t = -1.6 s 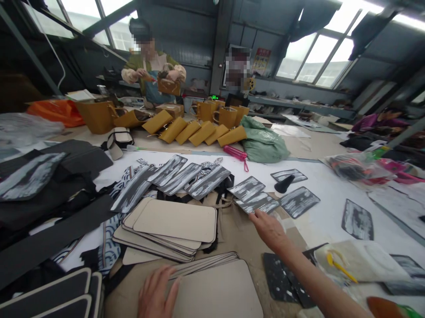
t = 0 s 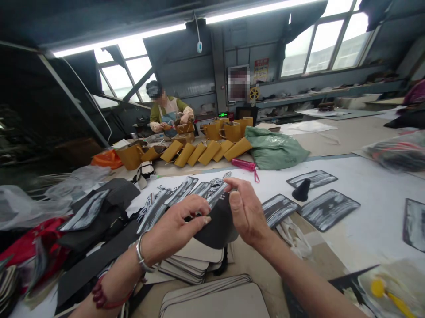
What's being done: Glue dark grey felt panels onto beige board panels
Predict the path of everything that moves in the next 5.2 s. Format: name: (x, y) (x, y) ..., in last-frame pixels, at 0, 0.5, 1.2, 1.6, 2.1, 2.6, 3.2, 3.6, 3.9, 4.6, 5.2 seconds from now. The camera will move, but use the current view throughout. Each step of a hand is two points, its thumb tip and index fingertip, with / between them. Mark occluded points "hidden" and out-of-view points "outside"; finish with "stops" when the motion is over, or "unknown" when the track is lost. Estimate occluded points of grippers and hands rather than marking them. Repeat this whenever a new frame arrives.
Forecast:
dark grey felt panel with glue smear: (218, 221) (223, 268) outside outside outside outside outside outside outside outside outside
left hand: (208, 217)/(207, 222) (203, 275)/(191, 287) outside outside outside outside outside outside outside outside outside
right hand: (234, 192)/(226, 182) (253, 199)/(247, 204) (285, 301)/outside outside (262, 308)/outside (260, 306)/(268, 317) (260, 304)/(269, 314) (258, 305)/(267, 314) (252, 308)/outside stops

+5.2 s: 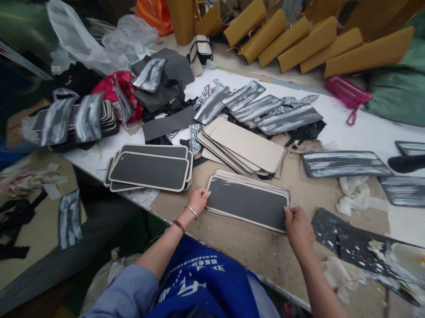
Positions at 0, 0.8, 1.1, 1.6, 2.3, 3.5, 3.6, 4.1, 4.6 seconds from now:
dark grey felt panel with glue smear: (247, 203) (247, 203) (244, 203) (244, 201) (246, 202) (240, 200) stops
left hand: (209, 192)/(206, 198) (232, 210)/(233, 200) (250, 225)/(256, 208) (250, 224)/(256, 206) (250, 224)/(257, 206) (210, 184)/(211, 190) (211, 185)/(211, 191) (209, 186)/(208, 191) (207, 186)/(208, 190)
right hand: (286, 208)/(288, 214) (286, 208)/(288, 215) (286, 209)/(288, 215) (287, 209)/(288, 214) (286, 204)/(289, 205) (271, 196)/(273, 200) stops

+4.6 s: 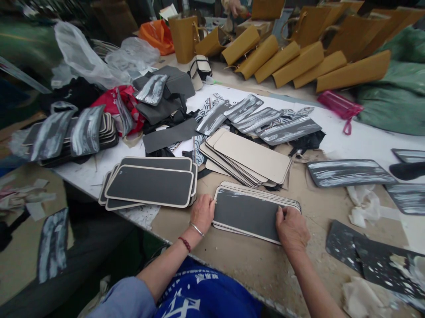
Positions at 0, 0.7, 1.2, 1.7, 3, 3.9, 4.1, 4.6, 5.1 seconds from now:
dark grey felt panel with glue smear: (248, 215) (249, 214) (249, 214) (250, 213) (245, 210) (257, 215) (258, 218) (255, 224) (254, 227)
beige board panel: (252, 215) (252, 215) (252, 215) (252, 215) (249, 211) (258, 216) (259, 218) (257, 224) (255, 227)
left hand: (214, 200)/(214, 204) (292, 240)/(285, 209) (262, 217)/(259, 197) (241, 207)/(239, 189) (213, 194)/(212, 186) (221, 198)/(222, 202) (222, 199)/(223, 202) (234, 207)/(233, 203) (229, 209)/(226, 210)
right hand: (280, 209)/(282, 212) (282, 211)/(281, 215) (279, 207)/(281, 213) (277, 206)/(279, 213) (278, 206)/(280, 209) (240, 194)/(240, 185) (239, 193)/(239, 195) (243, 200)/(245, 203) (309, 218)/(303, 218)

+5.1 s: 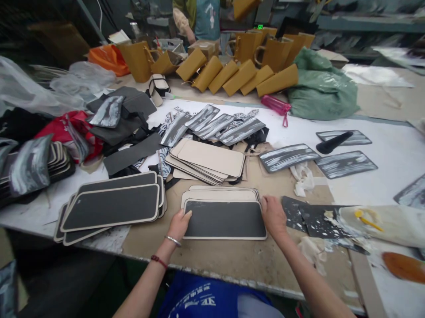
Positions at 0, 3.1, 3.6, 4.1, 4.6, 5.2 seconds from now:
dark grey felt panel with glue smear: (224, 220) (100, 201) stops
dark grey felt panel: (288, 157) (291, 159) (237, 179) (225, 203) (220, 206) (224, 211)
beige board panel: (224, 220) (100, 202) stops
left hand: (195, 209)/(194, 211) (214, 208)/(211, 198) (217, 166)/(214, 173) (190, 202)/(188, 212) (187, 209)/(185, 219) (187, 212)/(186, 222)
right hand: (262, 199)/(260, 200) (289, 166)/(287, 169) (273, 205)/(259, 189) (260, 222)/(246, 210) (251, 220)/(249, 214) (257, 207)/(261, 214)

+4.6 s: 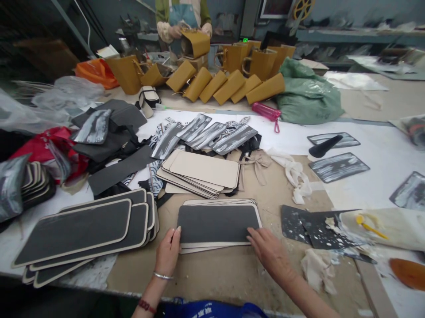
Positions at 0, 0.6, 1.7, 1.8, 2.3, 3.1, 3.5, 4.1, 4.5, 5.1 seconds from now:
left hand: (181, 230)/(180, 242) (181, 233)/(181, 245) (183, 234)/(178, 246) (183, 234)/(178, 246) (182, 235)/(178, 246) (181, 234)/(178, 246) (181, 236)/(177, 244) (182, 233)/(181, 229) stops
right hand: (251, 237)/(248, 230) (257, 222)/(261, 229) (257, 219)/(260, 225) stops

